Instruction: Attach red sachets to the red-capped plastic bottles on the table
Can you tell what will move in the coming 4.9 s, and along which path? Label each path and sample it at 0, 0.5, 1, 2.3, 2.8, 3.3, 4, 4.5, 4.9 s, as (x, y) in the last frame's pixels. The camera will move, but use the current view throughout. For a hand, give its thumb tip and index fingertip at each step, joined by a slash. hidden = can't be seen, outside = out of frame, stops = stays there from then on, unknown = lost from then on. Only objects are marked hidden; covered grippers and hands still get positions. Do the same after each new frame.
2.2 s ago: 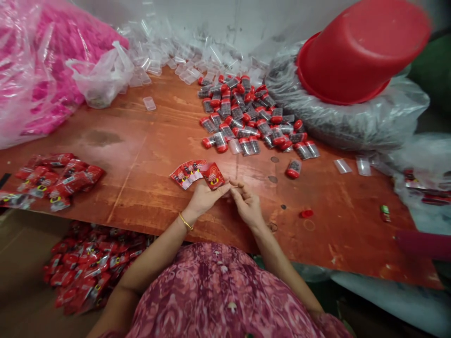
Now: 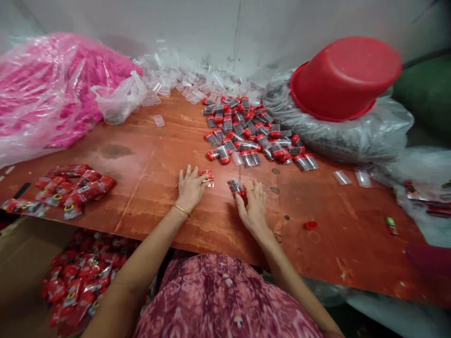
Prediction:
red-capped plastic bottle: (237, 190) (240, 187) (240, 187) (238, 212) (237, 220) (236, 217) (232, 209) (225, 203) (223, 199)
red printed sachet: (207, 178) (217, 177) (217, 185) (221, 195) (219, 195) (218, 197) (214, 194) (214, 189) (210, 189)
left hand: (207, 182)/(208, 177) (209, 178)/(210, 172) (221, 187)/(217, 191) (223, 193)/(219, 199) (221, 189)/(219, 198) (221, 191)/(218, 200) (228, 202)/(221, 196) (224, 196)/(218, 192) (222, 192)/(217, 192)
right hand: (238, 195)/(241, 183) (214, 179)/(211, 180) (220, 189)/(220, 199) (236, 216)/(242, 223) (237, 224)/(242, 231) (236, 220)/(241, 227) (231, 213)/(235, 223) (224, 207)/(223, 213) (223, 205)/(219, 207)

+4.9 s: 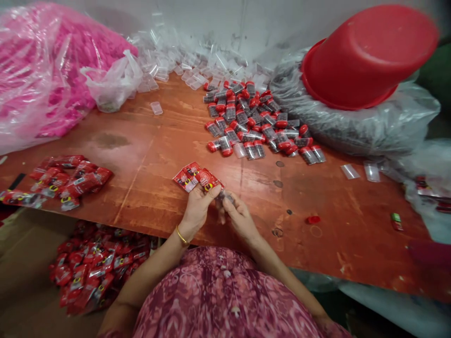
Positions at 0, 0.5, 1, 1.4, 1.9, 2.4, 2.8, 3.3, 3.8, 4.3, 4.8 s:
red-capped plastic bottle: (223, 193) (190, 202) hidden hidden hidden hidden hidden hidden hidden hidden hidden
red printed sachet: (210, 183) (186, 199) hidden hidden hidden hidden hidden hidden hidden hidden hidden
red-capped plastic bottle: (225, 146) (225, 146) (224, 162) (234, 186) (234, 189) (241, 185) (241, 185) (241, 185) (246, 194) (248, 206) (240, 207)
red printed sachet: hidden (196, 173) (196, 173) (196, 173) (196, 173) (206, 175) (214, 180) (212, 188) (218, 188) (221, 191) (221, 192)
left hand: (222, 186)/(217, 186) (198, 205)/(196, 203) (98, 230)/(89, 223) (197, 174)/(197, 169) (197, 176)/(198, 171) (201, 171)/(202, 167) (216, 182)/(214, 183) (211, 184)/(206, 185) (214, 181)/(213, 184) (220, 184)/(218, 190) (225, 190)/(221, 191)
right hand: (223, 199)/(218, 201) (203, 204)/(211, 191) (233, 170)/(221, 160) (237, 194)/(231, 189) (228, 191)/(222, 190) (217, 185)/(213, 182) (219, 182)/(218, 192) (223, 185)/(221, 182) (240, 200)/(246, 189) (245, 213)/(242, 200) (235, 213)/(232, 205)

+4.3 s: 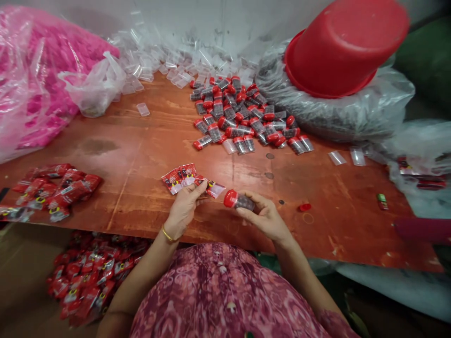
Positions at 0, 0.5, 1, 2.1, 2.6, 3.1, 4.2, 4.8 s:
red-capped plastic bottle: (239, 201) (230, 202) (225, 192) (211, 192) (213, 193) (211, 189) (216, 189) (212, 184)
red printed sachet: (210, 188) (209, 189) (205, 183) (192, 181) (196, 184) (199, 180) (206, 181) (205, 174)
left hand: (210, 181)/(210, 187) (214, 186)/(212, 188) (218, 188)/(215, 188) (208, 180)/(208, 180) (215, 186)/(215, 185) (217, 185)/(218, 184) (218, 186)/(223, 188) (215, 181)/(219, 189)
right hand: (237, 208)/(233, 195) (227, 209)/(224, 201) (222, 196)/(219, 189) (215, 197)/(211, 196) (215, 199)/(211, 197) (214, 196)/(210, 196) (220, 196)/(215, 194) (219, 193)/(212, 197)

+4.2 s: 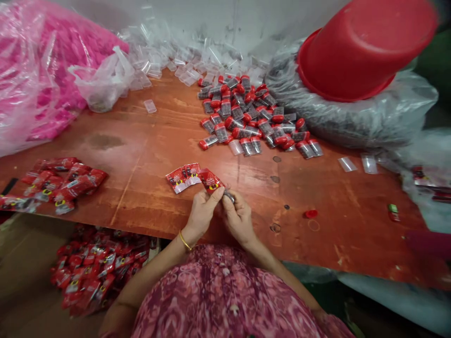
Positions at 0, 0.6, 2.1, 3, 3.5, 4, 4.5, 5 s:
red-capped plastic bottle: (247, 146) (247, 146) (244, 166) (249, 171) stops
red-capped plastic bottle: (256, 145) (256, 145) (252, 161) (257, 164) stops
red printed sachet: (192, 173) (192, 173) (192, 173) (192, 173) (196, 170) (218, 172) (221, 180) (218, 182)
left hand: (223, 188)/(228, 190) (220, 182)/(224, 191) (112, 212)/(104, 202) (195, 176)/(193, 168) (194, 169)/(195, 164) (210, 178)/(211, 172) (217, 183)/(219, 188) (220, 181)/(215, 184)
right hand: (224, 198)/(219, 195) (224, 195)/(217, 198) (245, 171)/(243, 160) (275, 92)/(271, 86) (208, 174)/(207, 172) (216, 178)/(222, 175) (228, 180)/(226, 190) (230, 182)/(224, 188)

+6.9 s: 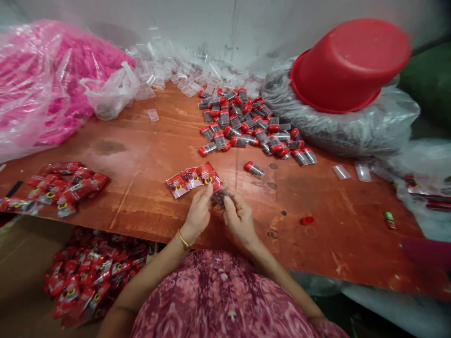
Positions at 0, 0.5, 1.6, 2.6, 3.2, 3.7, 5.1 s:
red-capped plastic bottle: (254, 170) (254, 170) (236, 184) (235, 186) (235, 186) (234, 185) (225, 203)
red printed sachet: (193, 177) (193, 177) (193, 177) (210, 179) (208, 194) (205, 191) (205, 191)
left hand: (215, 185)/(225, 191) (225, 189)/(220, 195) (99, 227)/(93, 220) (205, 178)/(207, 173) (213, 194)/(211, 196) (206, 184)/(203, 189) (219, 194)/(214, 193)
right hand: (227, 197)/(220, 196) (223, 200)/(218, 196) (235, 190)/(235, 177) (211, 184)/(209, 183) (213, 196)/(210, 204) (236, 185)/(238, 179) (231, 201)/(231, 201)

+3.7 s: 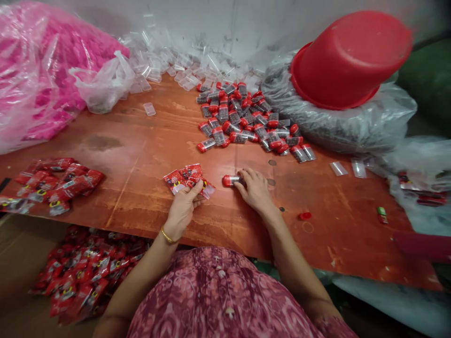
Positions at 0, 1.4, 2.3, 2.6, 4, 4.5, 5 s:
red-capped plastic bottle: (233, 181) (225, 200) (215, 195) (218, 189) hidden hidden hidden
red printed sachet: (204, 188) (204, 188) (207, 184) (216, 179) hidden hidden hidden
red-capped plastic bottle: (206, 145) (206, 145) (206, 145) (206, 145) (225, 179) (234, 182) (235, 182)
left hand: (206, 180)/(202, 186) (218, 191)/(213, 190) (223, 190)/(221, 195) (217, 187)/(218, 198) (77, 241)/(72, 233) (197, 176)/(199, 176) (198, 176)/(200, 177)
right hand: (235, 181)/(237, 175) (230, 198)/(231, 198) (216, 200)/(215, 203) (221, 198)/(219, 200) (222, 185)/(218, 174) (223, 200)/(217, 194) (213, 198)/(208, 198)

